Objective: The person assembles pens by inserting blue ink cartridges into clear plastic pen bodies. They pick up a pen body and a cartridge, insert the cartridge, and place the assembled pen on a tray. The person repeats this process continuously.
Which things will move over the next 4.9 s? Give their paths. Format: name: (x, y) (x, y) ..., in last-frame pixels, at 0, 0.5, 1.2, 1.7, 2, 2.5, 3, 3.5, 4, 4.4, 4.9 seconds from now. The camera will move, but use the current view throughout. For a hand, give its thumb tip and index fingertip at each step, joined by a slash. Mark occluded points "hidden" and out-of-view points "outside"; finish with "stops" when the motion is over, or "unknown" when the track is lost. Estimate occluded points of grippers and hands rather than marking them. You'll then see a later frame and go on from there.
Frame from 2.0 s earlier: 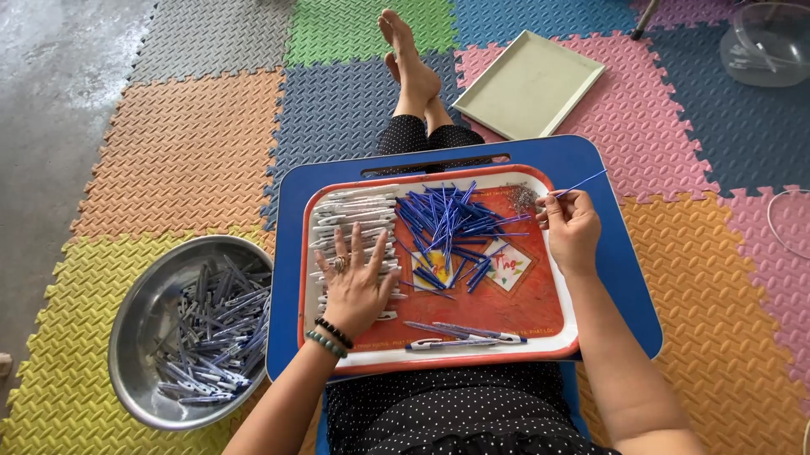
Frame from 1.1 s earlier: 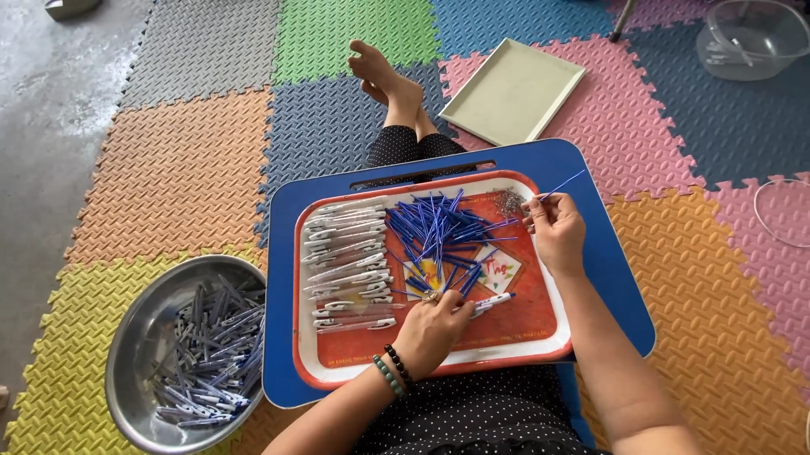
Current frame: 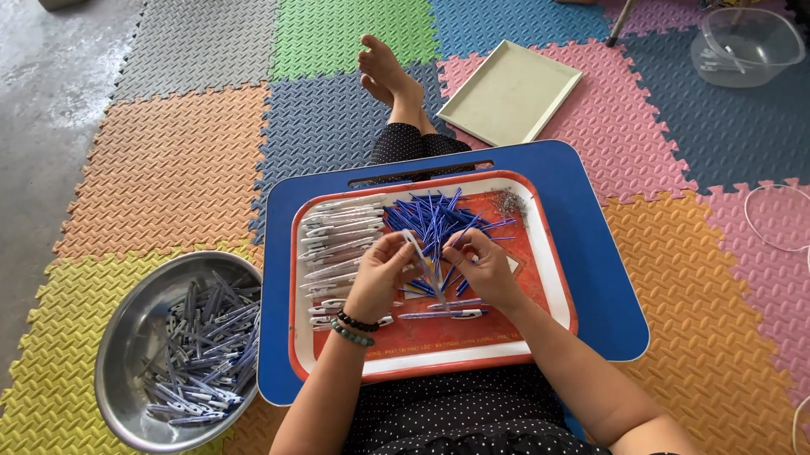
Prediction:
thin blue ink cartridge: (458, 243) (462, 255) (465, 264) (465, 266) (471, 262) hidden hidden hidden (492, 228) (474, 232) (452, 237)
clear pen with white clip: (423, 264) (424, 282) (427, 281) (429, 281) (424, 278) (435, 296) (436, 298) (441, 305) (435, 318) (428, 300) (433, 301)
left hand: (414, 244)/(414, 232) (422, 264)/(422, 241) (429, 278)/(424, 242) (432, 278)/(422, 241) (426, 272)/(419, 238) (440, 295)/(442, 257) (441, 299)/(446, 264) (447, 307)/(451, 271) (439, 316)/(452, 271) (431, 299)/(435, 252) (438, 300)/(436, 249)
right hand: (443, 250)/(445, 246) (425, 268)/(431, 260) (428, 270)/(433, 265) (426, 269)/(431, 265) (431, 260)/(436, 257) (445, 248)/(443, 257) (445, 247)/(445, 257) (452, 240)/(466, 252) (512, 205)/(508, 216) (470, 224)/(478, 232) (440, 257)/(440, 250)

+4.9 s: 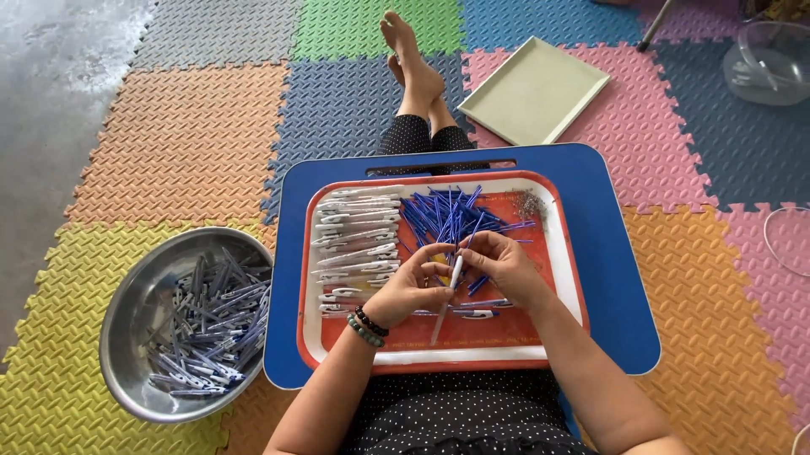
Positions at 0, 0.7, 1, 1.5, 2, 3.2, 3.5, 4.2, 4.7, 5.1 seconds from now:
thin blue ink cartridge: (472, 233) (487, 227) (521, 202) (565, 197) (571, 202) (572, 201) (581, 201) (479, 243) (482, 247) (466, 265)
clear pen with white clip: (448, 296) (437, 290) (435, 288) (436, 283) (357, 235) hidden hidden hidden hidden hidden
clear pen with white clip: (485, 303) (485, 303) (485, 303) (485, 303) (485, 303) (478, 294) (439, 256) (444, 271) stops
left hand: (453, 294)/(454, 244) (445, 276)/(454, 260) (444, 270)/(452, 258) (441, 261)/(442, 238) (347, 248)/(357, 240) (464, 301)/(472, 292) (443, 263)/(437, 225) (445, 272)/(439, 239) (447, 278)/(437, 246) (450, 279)/(439, 249)
right hand: (459, 252)/(459, 245) (480, 229)/(480, 227) (511, 205)/(514, 206) (554, 196)/(556, 196) (563, 198)/(564, 197) (563, 200)/(561, 198) (580, 199)/(569, 197) (447, 253)/(453, 248) (441, 256)/(448, 253) (442, 261)/(444, 256)

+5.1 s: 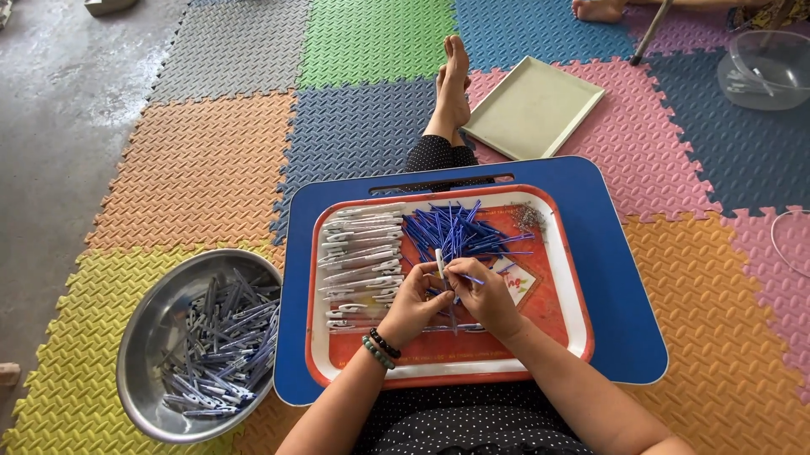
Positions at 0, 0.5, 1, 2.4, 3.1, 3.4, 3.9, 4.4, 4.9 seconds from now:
thin blue ink cartridge: (468, 278) (482, 260) (481, 264) (524, 240) (482, 251) (505, 236) (570, 214) (579, 211) (579, 212)
clear pen with white clip: (445, 288) (441, 283) (444, 284) (455, 316) (445, 316) (419, 286) (368, 254) hidden hidden
left hand: (453, 293)/(442, 264) (444, 283)/(442, 257) (448, 285)/(441, 261) (459, 323)/(470, 283) (451, 301)/(458, 291) (419, 276)/(418, 249) (357, 267)/(364, 259) (464, 339)/(470, 330) (462, 323)/(475, 315)
right hand: (445, 275)/(446, 270) (445, 267)/(450, 265) (441, 275)/(448, 267) (539, 218)/(522, 224) (486, 240)/(478, 249) (509, 231)/(501, 238) (563, 208)/(561, 219) (574, 209)/(565, 213) (575, 209)/(564, 216)

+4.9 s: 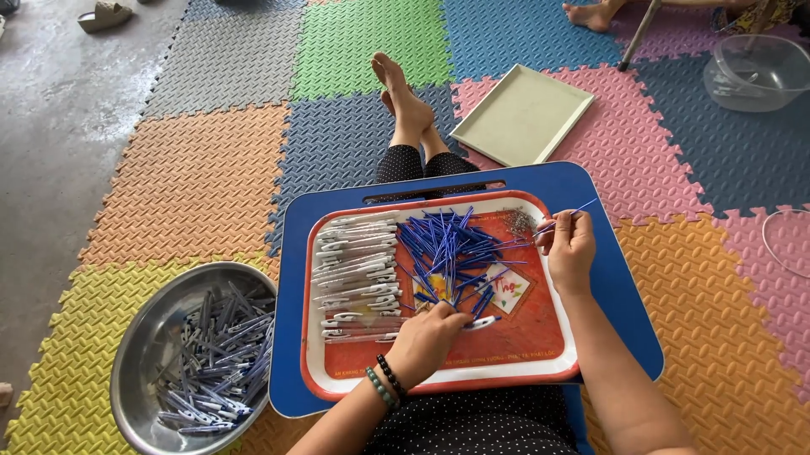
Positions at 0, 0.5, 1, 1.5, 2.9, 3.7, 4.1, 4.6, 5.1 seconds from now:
thin blue ink cartridge: (570, 215) (480, 242) (476, 252) (485, 262) (480, 254) (476, 259) (506, 250) (471, 249) (530, 220)
clear pen with white clip: (461, 329) (444, 291) (445, 295) (441, 290) (441, 291) (456, 322) (449, 316) (449, 313) (434, 281)
left hand: (457, 329)/(469, 320) (450, 291)/(442, 260) (452, 294)/(444, 262) (443, 288)/(437, 257) (444, 289)/(432, 256) (465, 325)/(470, 287) (453, 322)/(457, 273) (453, 309)/(453, 273) (439, 285)/(429, 264)
right hand: (565, 212)/(555, 219) (456, 255)/(459, 251) (447, 269)/(450, 264) (451, 269)/(454, 263) (463, 273)/(478, 229) (483, 241)/(475, 248) (517, 228)/(508, 233) (471, 247)/(462, 254) (516, 227)/(521, 227)

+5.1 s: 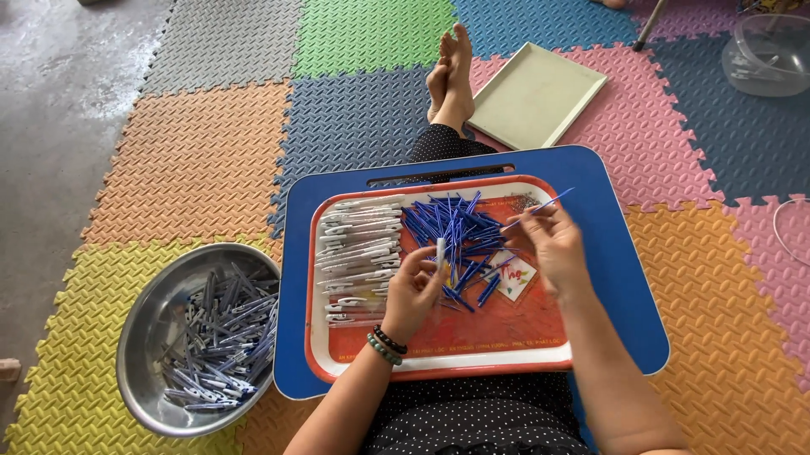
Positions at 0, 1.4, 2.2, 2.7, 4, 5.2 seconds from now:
thin blue ink cartridge: (542, 207) (578, 209) (597, 206) (598, 207) (587, 205) (585, 204)
clear pen with white clip: (440, 268) (449, 280) (449, 280) (449, 280) (372, 245) hidden
handful of pens: (210, 387) (208, 380) (213, 363) (480, 323) (470, 329) (470, 329)
clear pen with white clip: hidden hidden hidden hidden (481, 310) (458, 267)
left hand: (446, 272)/(436, 251) (233, 363)/(189, 412) (207, 348)/(204, 351) (435, 334)/(458, 318) (382, 255)/(390, 246) (445, 261)/(443, 247)
right hand: (527, 214)/(532, 214) (576, 204)/(575, 205) (580, 204)/(578, 208) (579, 205)/(577, 208) (572, 204)/(568, 206) (569, 203)/(567, 207)

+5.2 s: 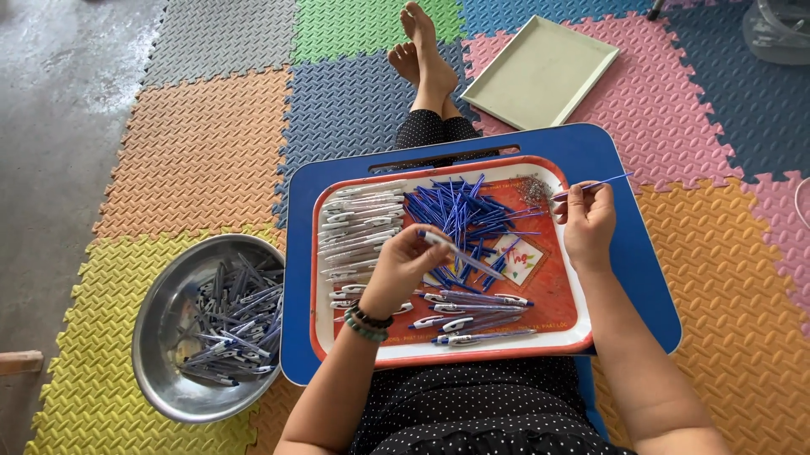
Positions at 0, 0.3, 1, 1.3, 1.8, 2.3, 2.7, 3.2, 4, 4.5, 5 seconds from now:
thin blue ink cartridge: (595, 185) (524, 206) (487, 245) (494, 240) (490, 248) (486, 256) (488, 229) (483, 227) (474, 224) (490, 227) (571, 188)
clear pen with white clip: (461, 254) (454, 260) (454, 261) (452, 261) (453, 262) (455, 263) (452, 263) (466, 287) (457, 288) (440, 282) (365, 213)
left hand: (447, 247)/(444, 233) (444, 238)/(444, 221) (458, 263)/(446, 227) (453, 258)/(447, 230) (458, 261)/(449, 232) (464, 263)/(450, 234) (457, 262)/(447, 232) (473, 289)/(474, 253) (461, 281)/(462, 238) (450, 267)/(454, 237) (361, 223)/(366, 216)
right hand: (578, 184)/(575, 187) (494, 218)/(506, 212) (450, 252)/(454, 249) (461, 245)/(465, 241) (451, 250)/(460, 246) (455, 250)/(463, 251) (473, 250)/(476, 212) (476, 229)/(474, 238) (473, 238)/(469, 239) (488, 224)/(485, 222) (563, 185)/(565, 188)

